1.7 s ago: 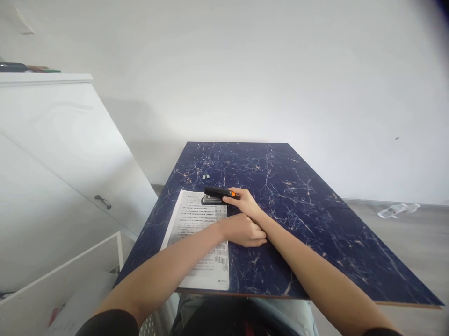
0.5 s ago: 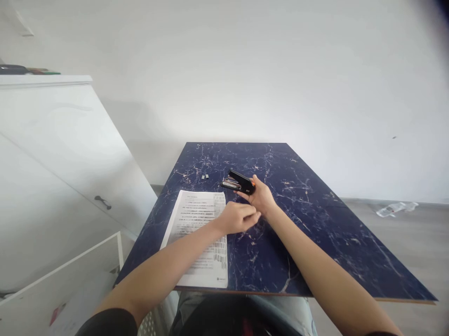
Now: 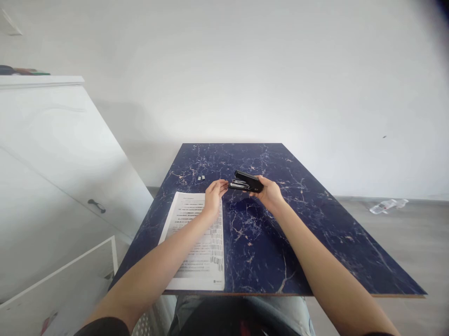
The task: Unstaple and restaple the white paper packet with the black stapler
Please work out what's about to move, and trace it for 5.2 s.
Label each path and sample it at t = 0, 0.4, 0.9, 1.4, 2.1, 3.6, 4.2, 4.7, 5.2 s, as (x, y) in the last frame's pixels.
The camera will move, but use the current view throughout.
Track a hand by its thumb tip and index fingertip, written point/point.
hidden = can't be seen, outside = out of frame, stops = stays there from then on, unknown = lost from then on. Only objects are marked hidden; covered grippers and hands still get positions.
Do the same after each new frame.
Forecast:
black stapler: (246, 183) (245, 187) (247, 194) stops
small silver staple strip: (199, 178) (199, 178) (199, 178) (199, 178) (199, 178) (199, 178) (198, 179) (205, 180) (213, 182)
left hand: (220, 182)/(225, 182) (232, 188)/(232, 184) (238, 198)/(238, 196) (236, 201)/(234, 194) (228, 196)/(232, 193) (197, 176)/(196, 174) (198, 183)/(200, 180) (208, 180)/(208, 179) (213, 185)/(219, 182)
right hand: (258, 177)/(252, 178) (254, 177)/(248, 179) (250, 199)/(250, 194) (249, 199)/(249, 194) (259, 187)/(255, 191) (251, 199)/(251, 194) stops

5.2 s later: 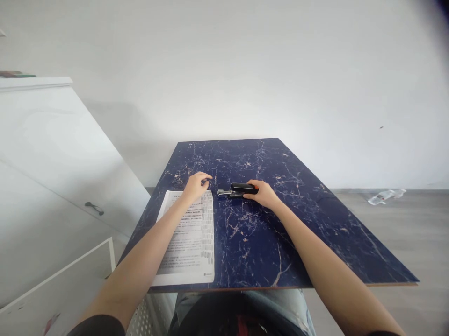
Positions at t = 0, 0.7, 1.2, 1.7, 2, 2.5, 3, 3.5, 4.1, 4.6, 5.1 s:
small silver staple strip: (208, 180) (217, 189) (211, 177) (219, 186) hidden hidden hidden hidden hidden hidden hidden
left hand: (208, 183)/(214, 179) (220, 192)/(219, 191) (216, 177)/(217, 179) (224, 185)/(223, 183) (227, 189)/(228, 190) (228, 190)/(227, 191) (228, 190)/(227, 191) (228, 189)/(227, 191) (225, 194)/(228, 191) (221, 195)/(224, 188) (226, 195)/(226, 189)

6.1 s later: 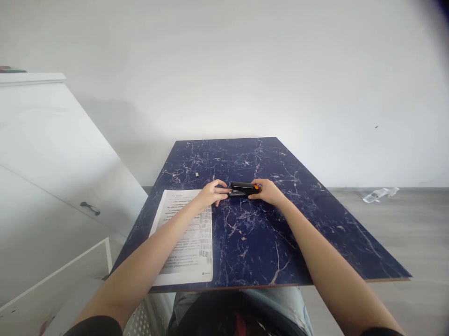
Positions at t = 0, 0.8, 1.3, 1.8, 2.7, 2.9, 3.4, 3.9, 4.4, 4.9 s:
black stapler: (243, 189) (242, 189) (291, 203) (296, 203) (299, 203) (299, 203) (299, 203) (289, 201) (267, 204) (260, 205)
white printed paper packet: (183, 233) (183, 233) (185, 234) (185, 235) (220, 207) (226, 202) (228, 196) (225, 190) (226, 181) (225, 183)
left hand: (230, 198)/(226, 189) (199, 195)/(201, 192) (199, 190)/(201, 193) (200, 190)/(201, 193) (209, 189)/(205, 182) (212, 192)/(208, 184) (213, 189)/(216, 187) (212, 186)/(215, 173) (213, 180)/(210, 166) (213, 181)/(210, 167)
right hand: (250, 197)/(250, 189) (246, 195)/(245, 187) (292, 207)/(294, 202) (297, 211)/(301, 200) (242, 189)/(242, 189) (245, 182)/(244, 183) (248, 186)/(249, 177) (289, 187)/(291, 196) (263, 188)/(272, 205) (256, 188)/(263, 206)

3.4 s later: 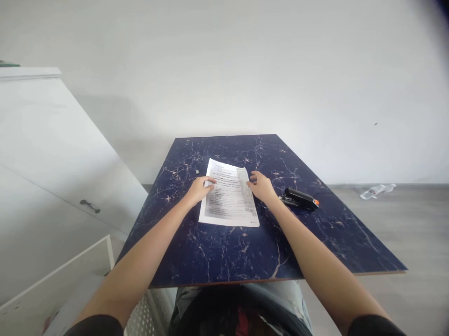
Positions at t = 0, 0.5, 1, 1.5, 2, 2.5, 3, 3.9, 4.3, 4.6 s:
black stapler: (300, 200) (289, 197) (267, 200) (260, 201) (260, 199) (260, 200) (265, 200) stops
white printed paper packet: (229, 193) (226, 187) (227, 177) (226, 179) (228, 181) stops
left hand: (213, 187)/(216, 184) (212, 183)/(215, 170) (213, 177)/(210, 163) (213, 178)/(210, 164) (216, 180)/(214, 167) stops
right hand: (248, 183)/(249, 174) (289, 183)/(291, 192) (264, 184)/(272, 201) (256, 185)/(263, 202) (257, 181)/(259, 195) (251, 176)/(252, 187) (249, 179)/(251, 187) (247, 181)/(250, 189) stops

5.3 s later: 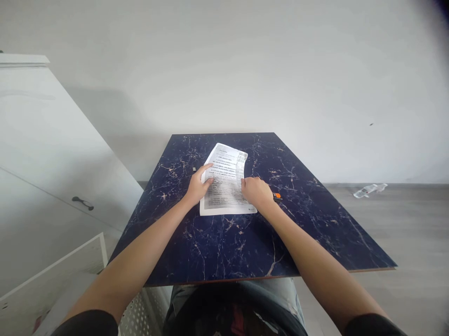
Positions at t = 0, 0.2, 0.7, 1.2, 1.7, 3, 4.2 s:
black stapler: (265, 196) (266, 196) (268, 197) (268, 196) (260, 198) (255, 199) (266, 199)
white printed paper packet: (226, 180) (226, 180) (225, 181) (224, 181) (224, 181) (216, 198) (220, 200)
left hand: (215, 177)/(213, 165) (215, 177)/(214, 165) (213, 178)/(213, 165) (214, 178)/(214, 165) (212, 177)/(212, 164) (202, 197)/(208, 180) (204, 202)/(210, 183)
right hand: (243, 180)/(246, 188) (244, 181)/(246, 188) (245, 188)/(244, 190) (242, 185)/(242, 191) (253, 173)/(252, 184) (254, 175)/(254, 185) (268, 205)/(267, 199)

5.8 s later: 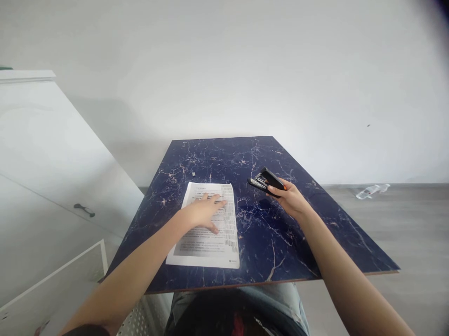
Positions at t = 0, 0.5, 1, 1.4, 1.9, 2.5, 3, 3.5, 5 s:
black stapler: (267, 183) (273, 178) (268, 169) (269, 167) (239, 180) (237, 183) (237, 185) (237, 185) (227, 198)
white printed paper packet: (207, 222) (239, 218) (270, 216) stops
left hand: (217, 236)/(227, 201) (254, 230)/(251, 202) (286, 224)/(279, 202) (251, 189)/(255, 190) (222, 183)/(222, 178) (217, 183)/(220, 178) (215, 183)/(220, 180) (215, 183)/(220, 180) (207, 180)/(217, 177)
right hand: (269, 188)/(267, 181) (274, 183)/(274, 177) (271, 174)/(271, 169) (274, 172)/(275, 169) (250, 174)/(243, 174) (250, 176)/(248, 179) (250, 178)/(249, 179) (250, 179)/(249, 180) (232, 213)/(227, 203)

